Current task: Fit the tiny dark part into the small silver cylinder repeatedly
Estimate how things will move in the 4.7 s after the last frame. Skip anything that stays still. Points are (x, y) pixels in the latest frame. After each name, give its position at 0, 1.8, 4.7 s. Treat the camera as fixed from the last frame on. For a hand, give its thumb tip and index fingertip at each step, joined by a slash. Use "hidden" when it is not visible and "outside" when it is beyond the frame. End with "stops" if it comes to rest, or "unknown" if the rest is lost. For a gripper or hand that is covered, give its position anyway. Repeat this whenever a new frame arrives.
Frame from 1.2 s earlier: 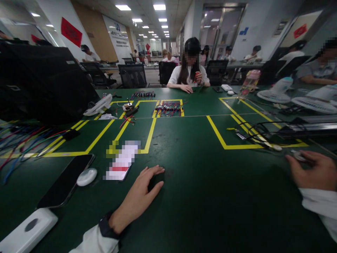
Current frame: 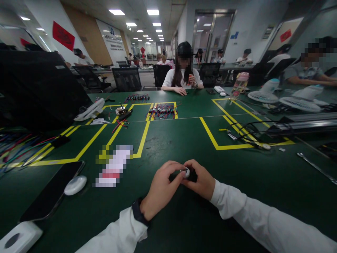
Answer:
small silver cylinder: (186, 173) (300, 167) (300, 167)
tiny dark nut-like part: (181, 171) (176, 180) hidden
left hand: (185, 172)/(189, 170) (148, 189)/(154, 186) (149, 189)/(155, 185)

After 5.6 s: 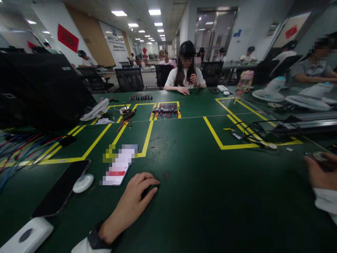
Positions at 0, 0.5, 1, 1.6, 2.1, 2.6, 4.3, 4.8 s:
small silver cylinder: (232, 175) (191, 179) (189, 180) (194, 178) (264, 153) (313, 166) stops
tiny dark nut-like part: hidden hidden (189, 179) (186, 182) (183, 184) (183, 184) hidden hidden
left hand: (155, 188)/(160, 184) (154, 188)/(159, 183) (180, 184)/(183, 173) (182, 184)/(187, 180) (148, 180)/(150, 166) (146, 181)/(147, 166) (148, 184)/(149, 171) (147, 185)/(150, 172)

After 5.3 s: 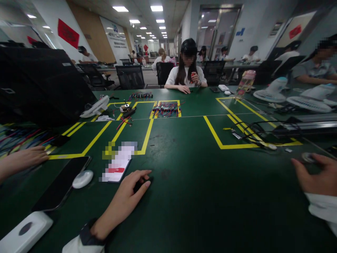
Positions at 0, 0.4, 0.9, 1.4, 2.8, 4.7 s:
small silver cylinder: (306, 158) (193, 174) (191, 173) (193, 175) (303, 163) (303, 163)
tiny dark nut-like part: hidden hidden (191, 171) hidden (181, 174) hidden
left hand: (149, 182)/(151, 171) (147, 183)/(151, 175) (185, 180)/(187, 169) (192, 171)/(195, 170) (147, 179)/(151, 176) (147, 182)/(152, 177)
right hand: (280, 161)/(295, 153) (196, 180)/(195, 169) (189, 182)/(189, 170) (189, 183)/(190, 171) (218, 169)/(217, 158) unknown

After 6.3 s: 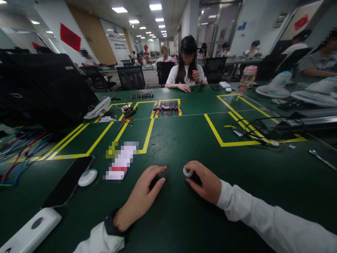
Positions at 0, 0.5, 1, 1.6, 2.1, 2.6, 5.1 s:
small silver cylinder: (188, 171) (189, 170) (189, 170) (187, 170) (304, 156) (289, 156) (289, 156)
left hand: (164, 179)/(168, 169) (189, 172)/(193, 170) (180, 178)/(182, 176) (179, 181)/(184, 177) (159, 180)/(165, 174) (160, 177)/(165, 175) (159, 177)/(164, 177)
right hand: (192, 180)/(186, 166) (190, 180)/(187, 165) (193, 180)/(189, 165) (192, 179)/(190, 164) (291, 155)/(310, 156) (244, 167)/(248, 150) unknown

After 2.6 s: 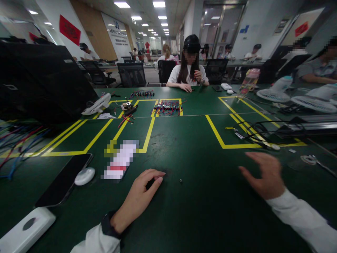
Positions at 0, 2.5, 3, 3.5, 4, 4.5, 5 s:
small silver cylinder: (303, 162) (303, 162) (303, 162) (299, 158) (196, 172) (195, 170) (196, 176)
tiny dark nut-like part: (181, 181) hidden hidden hidden hidden (195, 170) (189, 173)
left hand: (161, 178)/(166, 176) (160, 178)/(165, 178) (157, 178)/(162, 177) (156, 175)/(160, 176) (157, 176)/(160, 177) (188, 177)/(193, 167) (196, 175)/(201, 174)

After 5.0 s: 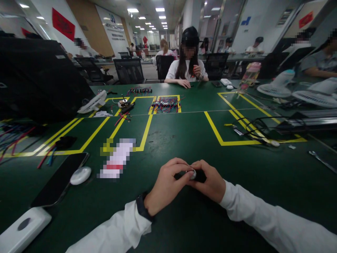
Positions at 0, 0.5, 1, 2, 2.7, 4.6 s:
small silver cylinder: (192, 174) (192, 175) (206, 166) (284, 159) stops
tiny dark nut-like part: (187, 171) (181, 175) (174, 179) hidden hidden hidden
left hand: (193, 173)/(198, 172) (174, 180)/(178, 178) (171, 178)/(176, 170) (154, 173)/(158, 173) (154, 172)/(159, 174) (147, 167)/(151, 166)
right hand: (189, 183)/(191, 169) (192, 186)/(193, 170) (206, 171)/(208, 158) (177, 191)/(169, 182) (277, 150)/(284, 148) unknown

